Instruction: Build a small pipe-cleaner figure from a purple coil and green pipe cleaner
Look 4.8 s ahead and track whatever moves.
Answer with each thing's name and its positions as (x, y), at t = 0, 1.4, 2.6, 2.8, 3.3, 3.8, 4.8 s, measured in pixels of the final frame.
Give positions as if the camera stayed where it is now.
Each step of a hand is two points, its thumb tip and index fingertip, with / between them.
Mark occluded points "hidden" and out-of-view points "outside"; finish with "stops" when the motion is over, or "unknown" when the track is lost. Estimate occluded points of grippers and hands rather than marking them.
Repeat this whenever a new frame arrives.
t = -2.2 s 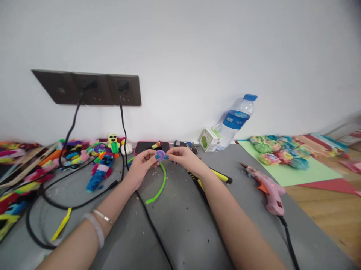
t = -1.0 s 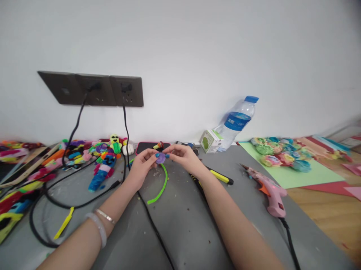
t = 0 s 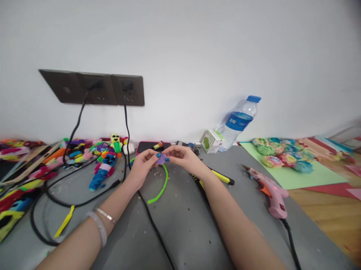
purple pipe-cleaner coil: (161, 159) (161, 159) (164, 156) (164, 156) (165, 155) (160, 151) (165, 166)
green pipe cleaner: (166, 169) (166, 169) (166, 169) (166, 169) (166, 169) (165, 168) (198, 130)
left hand: (160, 155)/(160, 158) (159, 151)/(158, 157) (161, 155)/(161, 153) (161, 155)/(161, 153) (161, 155)/(161, 153) (158, 154)/(156, 149) (152, 150)/(149, 143)
right hand: (165, 157)/(162, 155) (165, 159)/(162, 157) (168, 155)/(164, 153) (168, 155)/(164, 153) (169, 150)/(163, 152) (167, 167)/(168, 169) (193, 129)/(197, 132)

